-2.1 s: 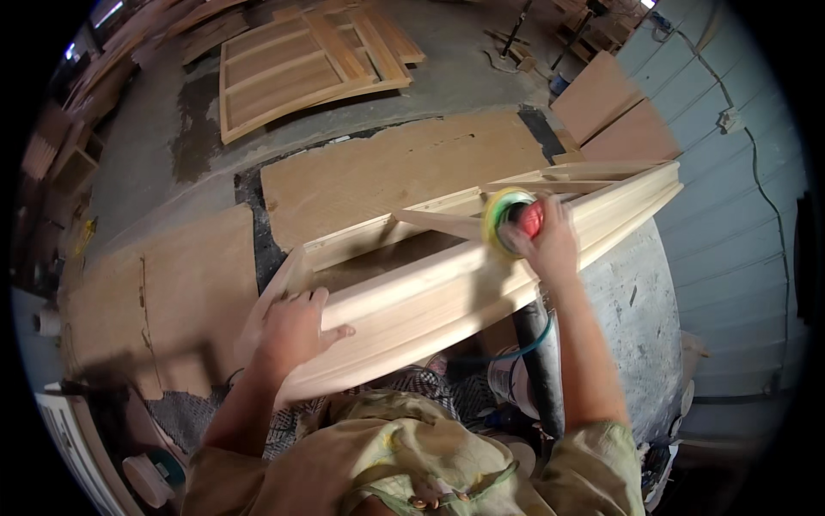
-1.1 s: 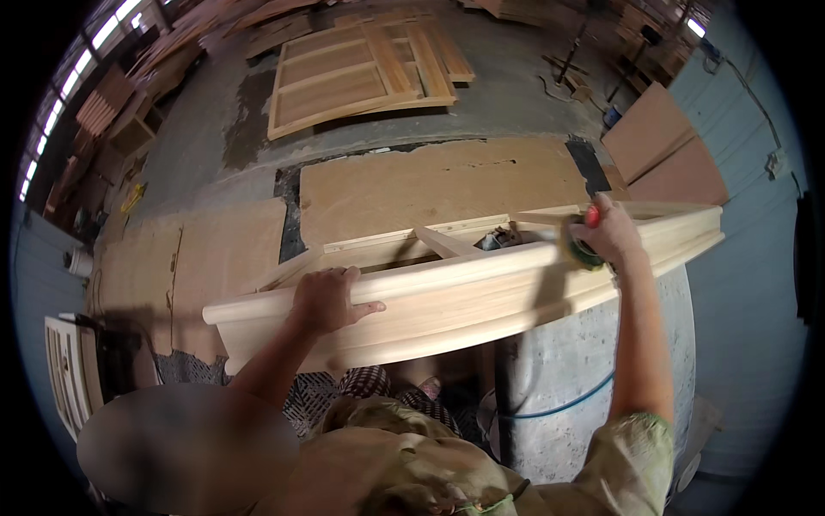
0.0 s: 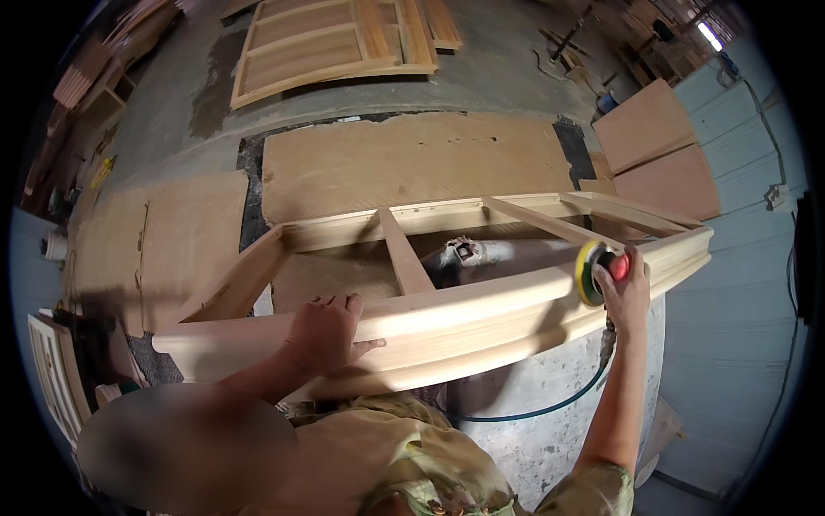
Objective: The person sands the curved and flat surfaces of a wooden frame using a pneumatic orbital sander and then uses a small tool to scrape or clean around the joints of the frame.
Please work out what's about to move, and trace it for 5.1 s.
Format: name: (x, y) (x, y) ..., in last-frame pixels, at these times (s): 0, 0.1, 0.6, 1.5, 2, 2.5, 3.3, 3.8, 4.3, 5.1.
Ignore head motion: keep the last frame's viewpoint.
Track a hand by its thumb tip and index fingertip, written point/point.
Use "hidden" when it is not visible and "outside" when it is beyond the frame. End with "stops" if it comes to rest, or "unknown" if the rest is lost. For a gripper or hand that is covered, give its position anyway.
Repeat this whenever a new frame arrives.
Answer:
red, green and yellow pneumatic orbital sander: (601, 271) (554, 270) (580, 252) (648, 242) (658, 238) (640, 227) (663, 253) (624, 250) (496, 305) (265, 350)
large pale wooden frame with moulded edge: (451, 310) (462, 307) (505, 290) (574, 263) (577, 248) (581, 249) (579, 254) (554, 280) (458, 308) (313, 345)
left hand: (377, 345)/(348, 313) (388, 341)/(361, 308) (419, 327)/(405, 285) (474, 298)/(476, 265) (465, 303)/(454, 267) (470, 308)/(478, 267) (470, 299)/(454, 265) (500, 291)/(516, 264) (403, 319)/(411, 300) (218, 357)/(207, 343)
right hand: (585, 270)/(612, 246) (547, 272)/(564, 237) (573, 268)/(596, 242) (652, 239)/(664, 231) (662, 237)/(673, 228) (643, 232)/(650, 215) (654, 251)/(670, 252) (625, 252)/(642, 233) (512, 299)/(521, 253) (271, 344)/(259, 298)

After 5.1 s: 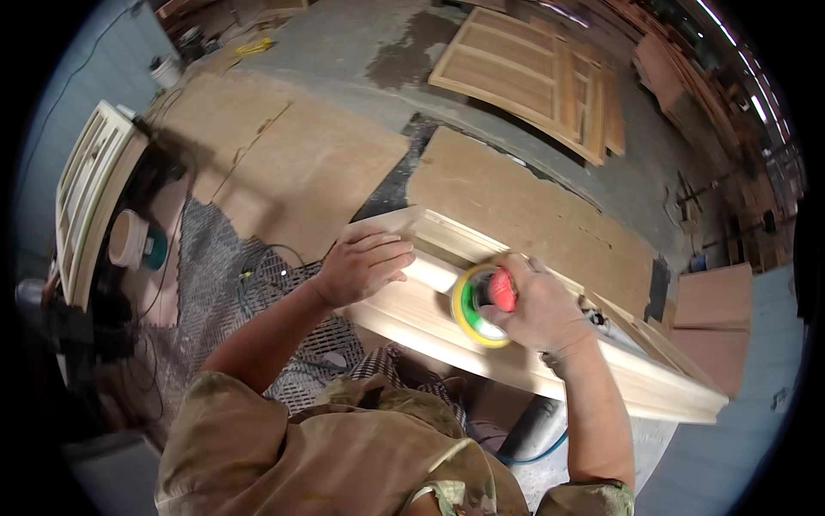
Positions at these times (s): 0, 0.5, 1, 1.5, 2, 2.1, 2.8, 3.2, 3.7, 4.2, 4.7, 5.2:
red, green and yellow pneumatic orbital sander: (486, 302) (450, 242) (422, 267) (559, 328) (610, 348) (624, 354) (644, 357) (683, 354) (653, 444) (585, 469) stops
large pale wooden frame with moulded edge: (528, 322) (492, 313) (436, 308) (494, 304) (567, 346) (576, 356) (668, 391) (681, 393) (673, 404) (677, 404) (680, 415) (664, 457)
small flat metal scraper blade: hidden hidden hidden hidden hidden hidden (610, 483) (610, 483) (610, 483) (596, 486) (579, 490) outside
left hand: (401, 276)/(409, 256) (385, 262)/(370, 229) (393, 261)/(389, 217) (377, 266)/(387, 232) (383, 268)/(388, 235) (415, 283)/(422, 251) (561, 326)/(567, 300) (587, 340)/(592, 316) (599, 333)/(606, 312) (630, 337)/(646, 311) (634, 350)/(654, 338) outside/(527, 510)
right hand: (504, 300)/(515, 259) (445, 246)/(457, 210) (457, 272)/(467, 224) (551, 346)/(594, 330) (580, 346)/(618, 344) (599, 349)/(634, 348) (625, 358)/(649, 351) (675, 348)/(686, 342) (635, 436)/(653, 437) (609, 469)/(612, 470) (573, 485)/(574, 481) outside

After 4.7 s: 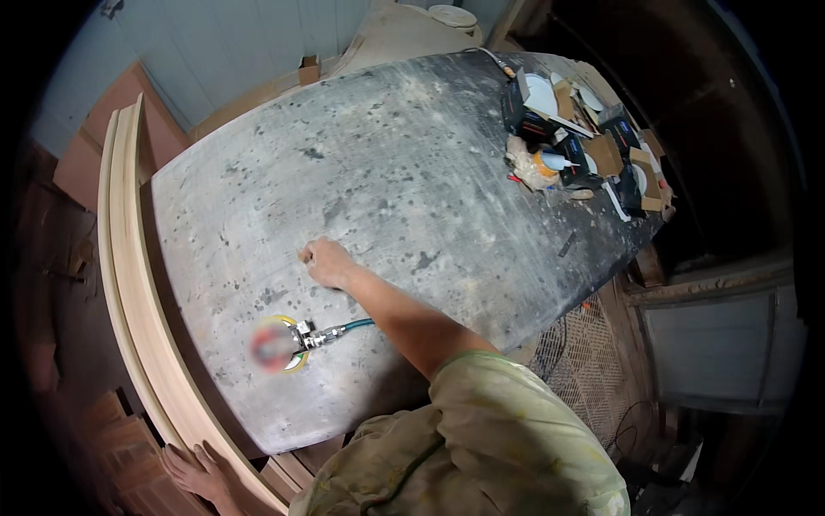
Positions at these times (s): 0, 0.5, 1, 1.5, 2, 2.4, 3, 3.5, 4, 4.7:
large pale wooden frame with moulded edge: (133, 297) (151, 305) stops
small flat metal scraper blade: (307, 255) (404, 353) (519, 333) (552, 328) (548, 307) (554, 308) (559, 294) (553, 267) (579, 283) (558, 272)
putty-stained metal strip: hidden hidden hidden (576, 208) (562, 230) (552, 288) (560, 279) (537, 229) (539, 212) (539, 212)
clear plastic bag of tan wood filler: (522, 161) (522, 161) (522, 161) (522, 161) (522, 161) (522, 161) (522, 161) (522, 161) (522, 161) (511, 234)
left hand: (192, 445)/(168, 443) (389, 375)/(384, 382) (504, 349)/(499, 361) (534, 343)/(533, 348) (533, 315)/(531, 320) (534, 313)/(533, 322) (548, 291)/(544, 295) (532, 279)/(532, 280) (538, 216)/(528, 208) (512, 228)/(500, 200)
right hand: (311, 262)/(307, 261) (393, 357)/(391, 347) (503, 322)/(499, 320) (573, 227)/(571, 224) (568, 243)/(565, 242) (556, 305)/(555, 302) (580, 296)/(581, 296) (561, 261)/(559, 255) (576, 284)/(569, 290) (555, 285)/(549, 288)

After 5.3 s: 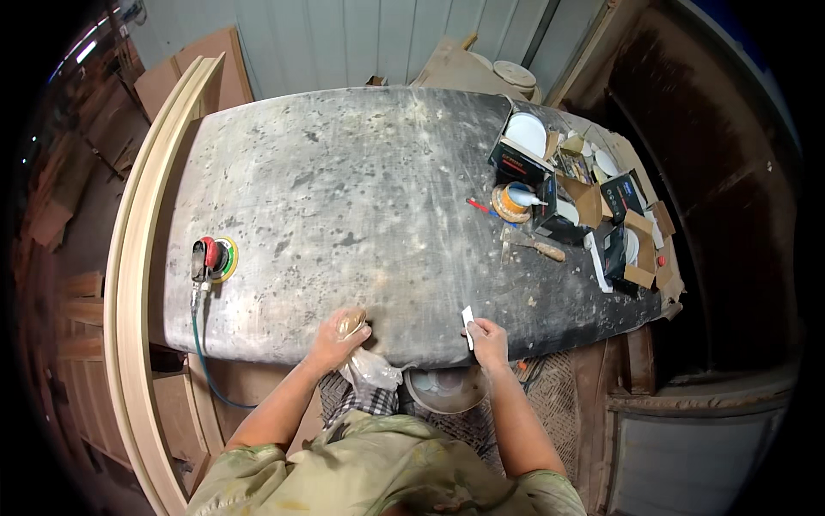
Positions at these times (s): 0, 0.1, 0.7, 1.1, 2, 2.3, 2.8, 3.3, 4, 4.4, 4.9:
small flat metal scraper blade: (468, 322) (483, 300) hidden hidden (429, 335) (431, 323) (436, 304) (528, 334) (470, 354) (458, 346) (444, 337)
putty-stained metal strip: (505, 248) (505, 248) (505, 248) (505, 248) (437, 300) (425, 306) (449, 303) (450, 316) (451, 334) hidden hidden
clear plastic bag of tan wood filler: (361, 348) (364, 338) (384, 295) (387, 297) (349, 306) (349, 306) (349, 306) (349, 306) (349, 306) (349, 306) (367, 342)
left hand: (371, 330)/(363, 315) (374, 322)/(365, 307) (388, 297)/(379, 270) (390, 295)/(386, 267) (427, 307)/(429, 315) (417, 305)/(419, 314) (440, 311)/(440, 323) (465, 344)/(448, 354) (464, 357)/(443, 357) (436, 324)/(436, 321) (365, 333)/(360, 314)
right hand: (469, 321)/(466, 322) (484, 301)/(482, 301) (537, 195)/(537, 195) (536, 190)/(539, 186) (442, 316)/(438, 317) (507, 263)/(516, 264) (457, 312)/(453, 316) (525, 343)/(519, 345) (476, 354)/(470, 359) (442, 334)/(450, 320) (418, 348)/(415, 342)

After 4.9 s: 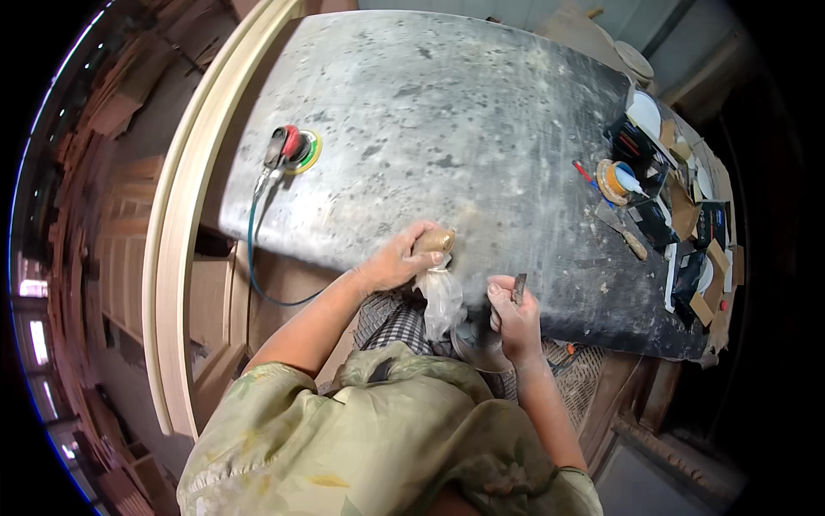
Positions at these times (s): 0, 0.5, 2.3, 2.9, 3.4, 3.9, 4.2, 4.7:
small flat metal scraper blade: (518, 289) (376, 351) (175, 440) (153, 395) (163, 365) (200, 363) (217, 340) (230, 335)
clear plastic bag of tan wood filler: (437, 268) (350, 388) (174, 441) (161, 406) (145, 373) (153, 348) (168, 341) (167, 332)
left hand: (439, 259)/(438, 237) (344, 366)/(342, 353) (187, 446)/(171, 431) (161, 404)/(151, 388) (141, 366)/(146, 365) (159, 337)/(163, 334) (179, 342)/(183, 340) (178, 334)/(181, 331)
right hand: (489, 292)/(486, 284) (373, 359)/(375, 359) (174, 440)/(180, 444) (152, 395)/(155, 397) (163, 371)/(163, 373) (196, 364)/(202, 362) (214, 344)/(218, 342) (225, 338)/(230, 336)

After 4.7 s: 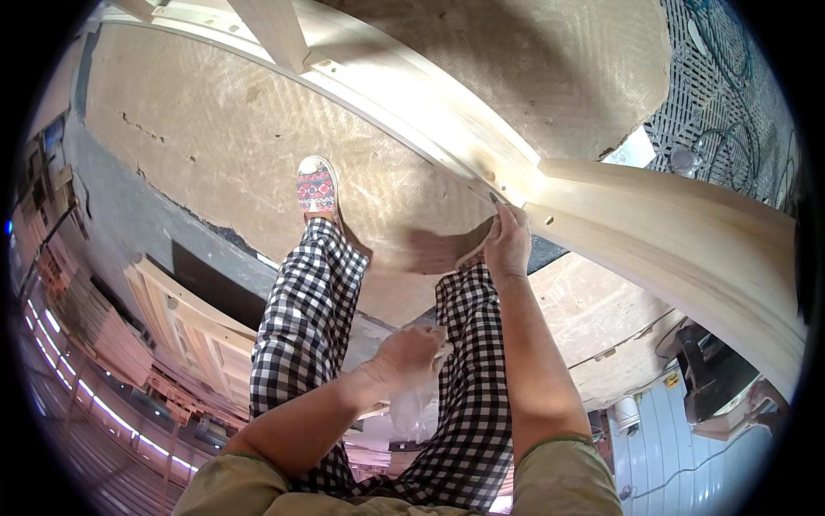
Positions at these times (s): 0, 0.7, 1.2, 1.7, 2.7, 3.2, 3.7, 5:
small flat metal scraper blade: (496, 201) (501, 210) (500, 199) (500, 212) (385, 90) (388, 93) (396, 114) (424, 123)
clear plastic bag of tan wood filler: (419, 384) (418, 397) (419, 398) (417, 398) (416, 390) (408, 404) (381, 393) (245, 328)
left hand: (438, 355)/(433, 341) (448, 360)/(442, 350) (448, 360)/(446, 347) (455, 360)/(450, 347) (441, 367)/(447, 342) (440, 367)/(448, 350) (415, 362)/(422, 354) (266, 300)/(282, 272)
right hand: (498, 219)/(497, 204) (501, 220)/(500, 209) (501, 218)/(499, 207) (502, 218)/(500, 207) (389, 112)/(388, 94) (389, 114)/(389, 98) (395, 124)/(396, 110) (432, 133)/(429, 123)

